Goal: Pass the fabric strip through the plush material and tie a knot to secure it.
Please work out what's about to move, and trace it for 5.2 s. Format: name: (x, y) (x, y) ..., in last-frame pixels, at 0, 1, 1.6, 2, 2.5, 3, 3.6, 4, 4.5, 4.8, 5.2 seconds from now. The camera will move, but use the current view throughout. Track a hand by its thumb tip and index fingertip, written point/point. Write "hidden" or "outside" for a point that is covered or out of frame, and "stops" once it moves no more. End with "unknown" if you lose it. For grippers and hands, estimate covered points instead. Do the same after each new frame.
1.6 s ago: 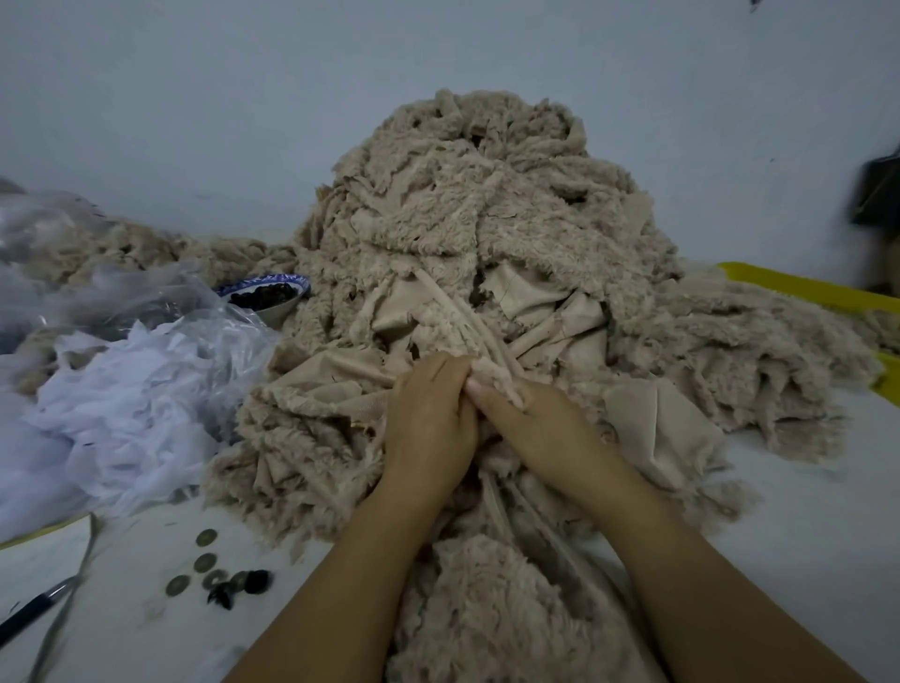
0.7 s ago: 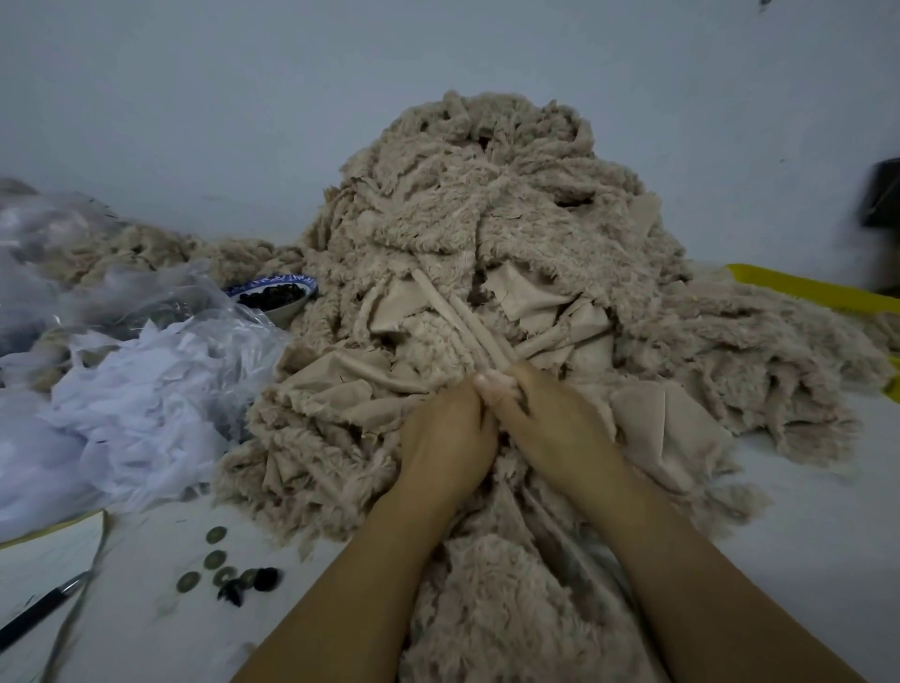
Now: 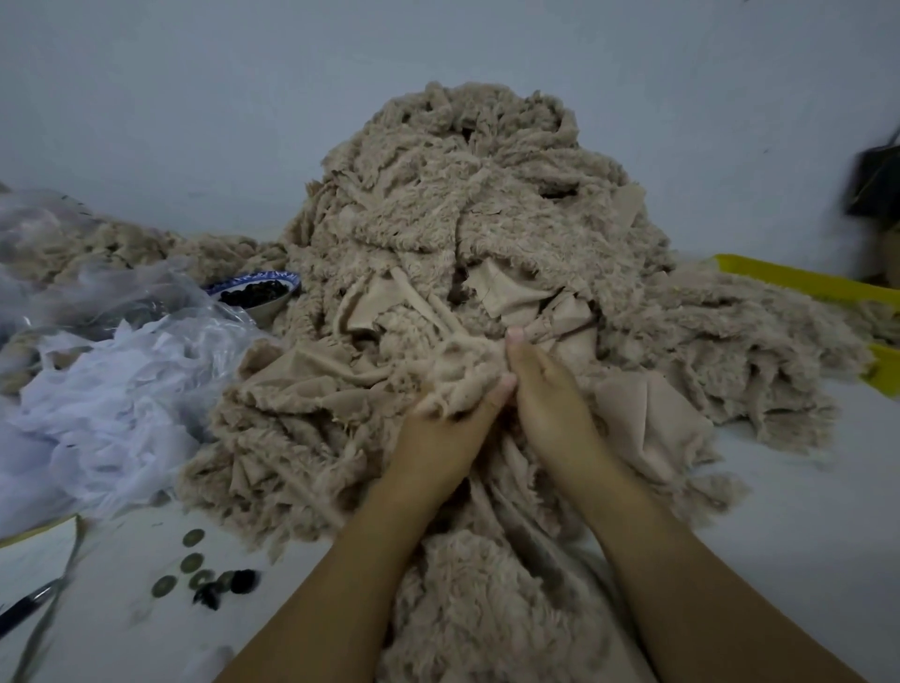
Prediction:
beige plush fabric length with cut strips: (481, 444) (471, 444) (459, 444) (488, 469) (478, 462) (473, 455) (475, 456) (464, 451) (471, 458) (471, 466) (485, 442)
left hand: (514, 365)/(518, 360) (407, 339)/(452, 331) (366, 340)/(398, 319) (497, 381)/(512, 373) (448, 368)/(459, 375) (451, 359)/(431, 423) (432, 339)/(461, 375) (428, 360)/(451, 340) (446, 351)/(464, 360) (472, 370)/(470, 381) (464, 361)/(473, 358)
right hand: (502, 322)/(463, 339) (525, 362)/(498, 351) (528, 319)/(509, 408) (492, 376)/(476, 380) (468, 361)/(459, 364) (488, 381)/(503, 409) (487, 368)/(474, 375) (469, 363)/(489, 413) (482, 376)/(509, 381) (459, 364)/(481, 390) (538, 343)/(519, 349)

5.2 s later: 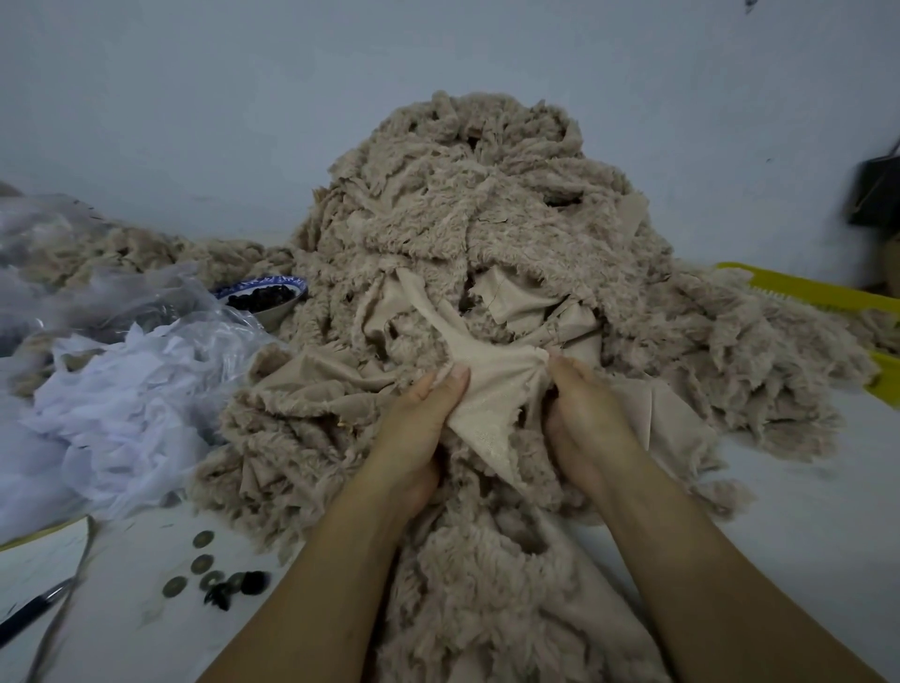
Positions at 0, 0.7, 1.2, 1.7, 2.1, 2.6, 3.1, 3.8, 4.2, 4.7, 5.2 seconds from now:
beige plush fabric length with cut strips: (489, 444) (490, 445) (485, 443) (480, 448) (477, 457) (499, 468) (495, 446) (470, 448) (482, 456) (492, 440) (478, 454)
left hand: (470, 364)/(478, 362) (471, 395)/(480, 383) (428, 354)/(449, 350) (422, 360)/(444, 343) (439, 395)/(435, 402) (506, 403)/(504, 422) (458, 379)/(449, 406) (393, 340)/(429, 343) (466, 372)/(477, 374) (408, 352)/(391, 307) (471, 356)/(504, 376)
right hand: (541, 348)/(523, 353) (574, 327)/(557, 335) (581, 335)/(568, 338) (505, 373)/(494, 370) (525, 365)/(529, 332) (501, 367)/(508, 395) (539, 344)/(521, 364) (525, 343)/(524, 373) (483, 375)/(497, 401) (533, 338)/(521, 352) (479, 365)/(474, 391)

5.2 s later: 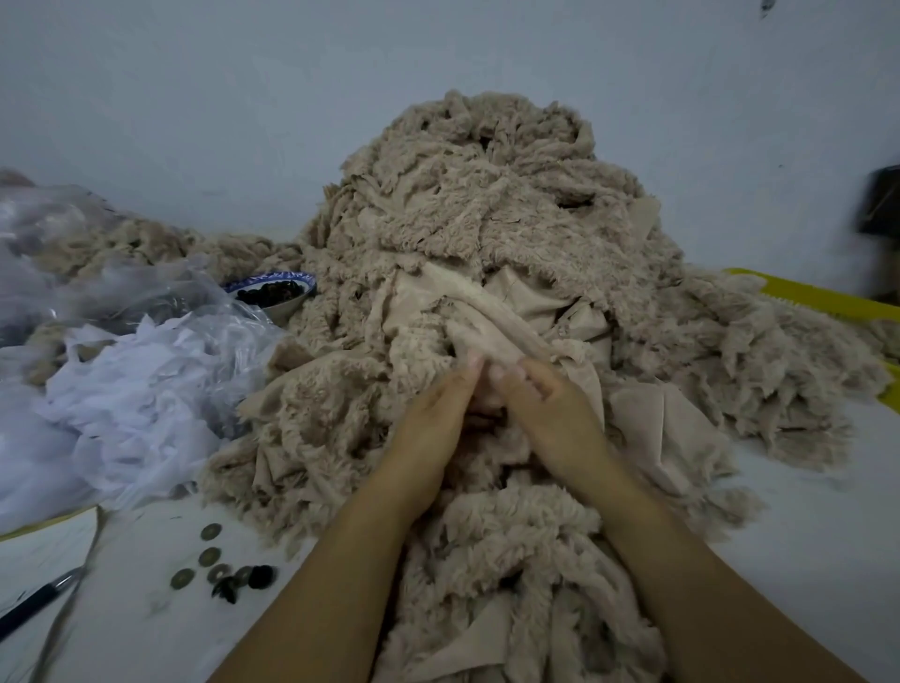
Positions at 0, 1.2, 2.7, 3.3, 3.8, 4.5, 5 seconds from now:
beige plush fabric length with cut strips: (489, 458) (488, 461) (493, 433) (497, 427) (493, 444) (493, 449) (493, 440)
left hand: (485, 358)/(518, 379) (482, 366)/(491, 377) (436, 336)/(444, 378) (436, 330)/(425, 350) (434, 346)/(459, 343) (474, 349)/(506, 346) (393, 365)/(414, 353)
right hand: (492, 367)/(487, 393) (499, 371)/(477, 345) (541, 345)/(544, 372) (601, 316)/(606, 331) (505, 375)/(461, 410) (480, 368)/(496, 413) (551, 355)/(570, 393)

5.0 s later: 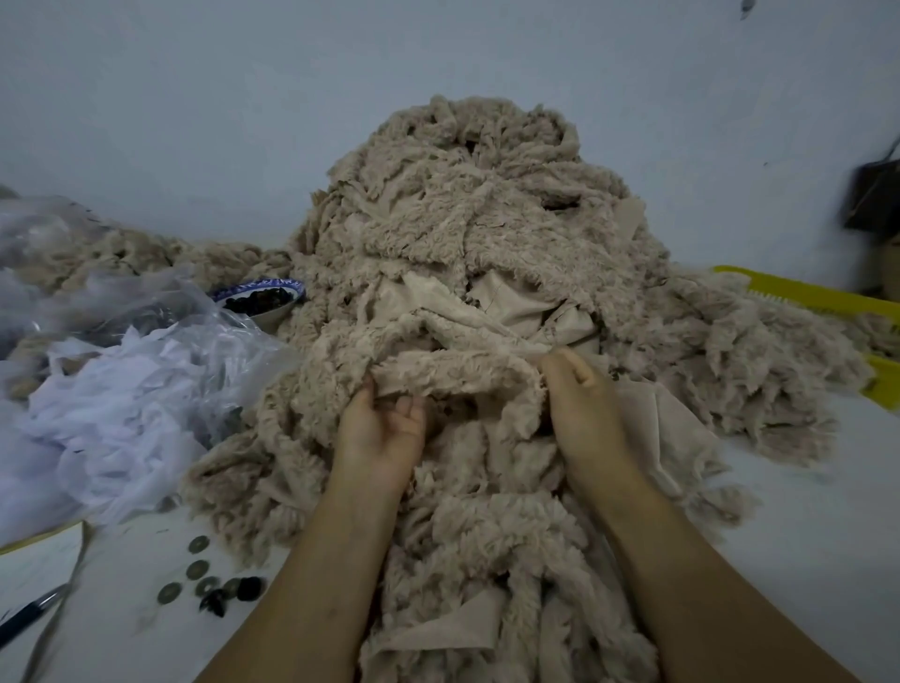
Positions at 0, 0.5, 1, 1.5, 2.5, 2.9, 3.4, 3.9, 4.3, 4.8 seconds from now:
beige plush fabric length with cut strips: (481, 444) (483, 436) (488, 437) (475, 426) (492, 433) (514, 435) (493, 432) (471, 424) (437, 412) (472, 417)
left hand: (381, 371)/(402, 358) (465, 367)/(495, 369) (339, 347)/(399, 352) (420, 350)/(464, 356) (348, 356)/(359, 347) (523, 378)/(526, 394) (467, 357)/(485, 353) (417, 343)/(450, 343) (380, 341)/(424, 338) (406, 350)/(421, 340)
right hand: (535, 357)/(555, 395) (485, 359)/(491, 384) (555, 327)/(545, 344) (492, 351)/(484, 377) (597, 344)/(586, 358) (517, 341)/(496, 347) (529, 351)/(538, 376) (517, 340)/(487, 324) (422, 427)/(451, 409) (510, 354)/(472, 386)

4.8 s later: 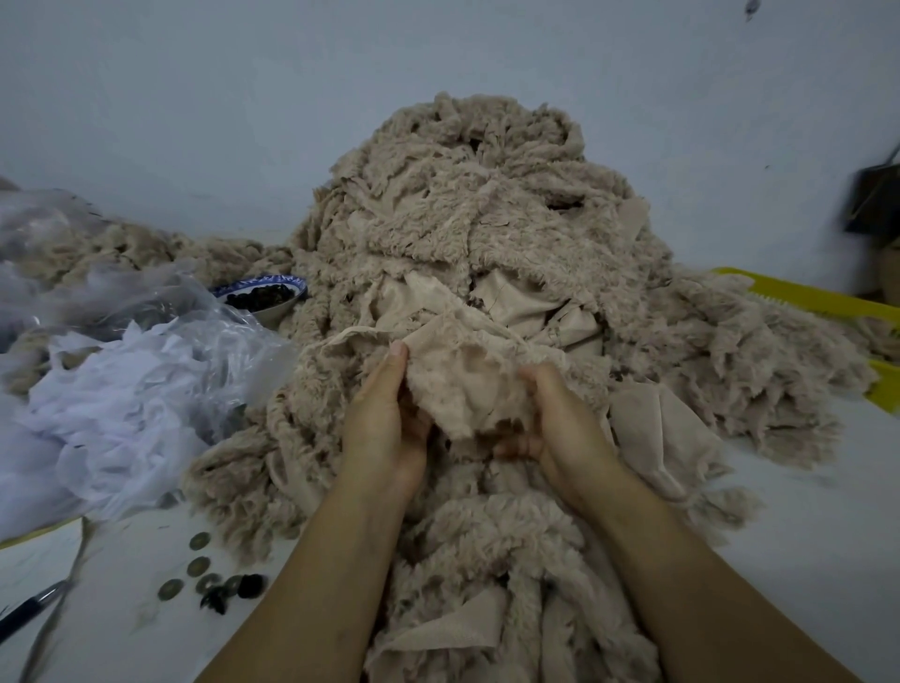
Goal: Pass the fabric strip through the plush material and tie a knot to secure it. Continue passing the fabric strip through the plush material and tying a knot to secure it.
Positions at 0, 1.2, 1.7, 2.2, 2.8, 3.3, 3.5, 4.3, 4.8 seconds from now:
beige plush fabric length with cut strips: (475, 415) (474, 429) (475, 438) (477, 388) (497, 407) (509, 411) (507, 371) (504, 421) (496, 434)
left hand: (410, 347)/(425, 338) (469, 347)/(480, 347) (377, 365)/(348, 340) (530, 409)/(540, 414) (421, 345)/(445, 377) (497, 380)/(510, 350) (536, 412)/(553, 390) (432, 351)/(462, 376) (467, 353)/(499, 354)
right hand: (515, 353)/(477, 384) (459, 406)/(456, 382) (510, 370)/(499, 377) (508, 366)/(496, 376) (599, 338)/(592, 354) (512, 336)/(485, 350) (525, 358)/(502, 371) (587, 330)/(538, 327) (488, 375)/(464, 378)

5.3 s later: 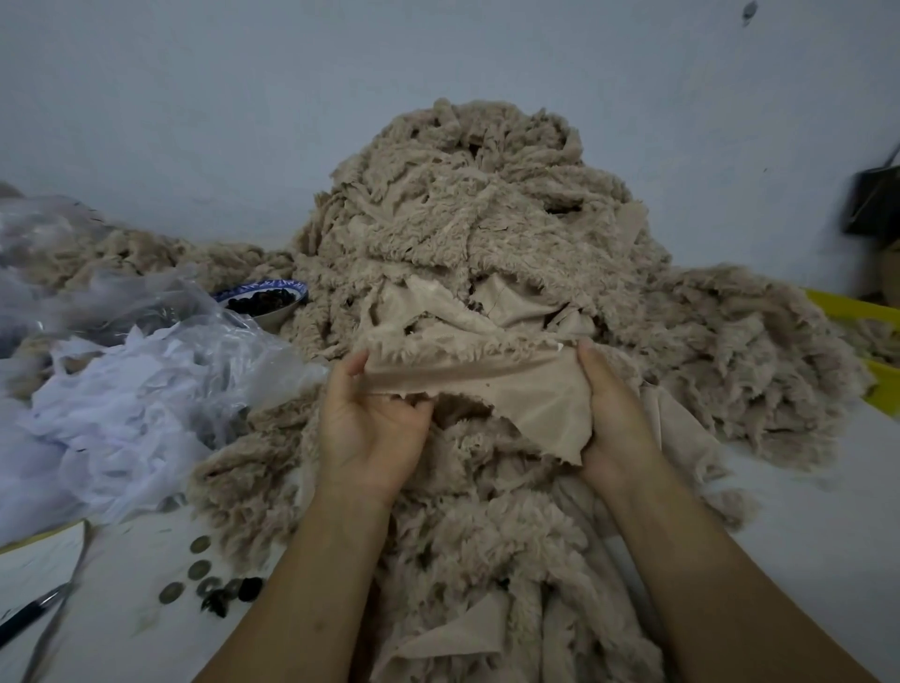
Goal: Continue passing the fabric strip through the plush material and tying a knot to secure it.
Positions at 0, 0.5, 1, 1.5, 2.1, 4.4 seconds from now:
beige plush fabric length with cut strips: (499, 415) (506, 431) (484, 428) (488, 422) (488, 429) (524, 416)
left hand: (377, 344)/(391, 329) (501, 374)/(506, 375) (363, 358)/(367, 345) (441, 333)/(480, 342) (466, 369)/(473, 374) (492, 368)/(488, 337)
right hand: (572, 337)/(545, 345) (531, 337)/(496, 350) (590, 332)/(595, 372) (482, 382)/(471, 385) (497, 370)/(484, 384) (526, 336)/(506, 345)

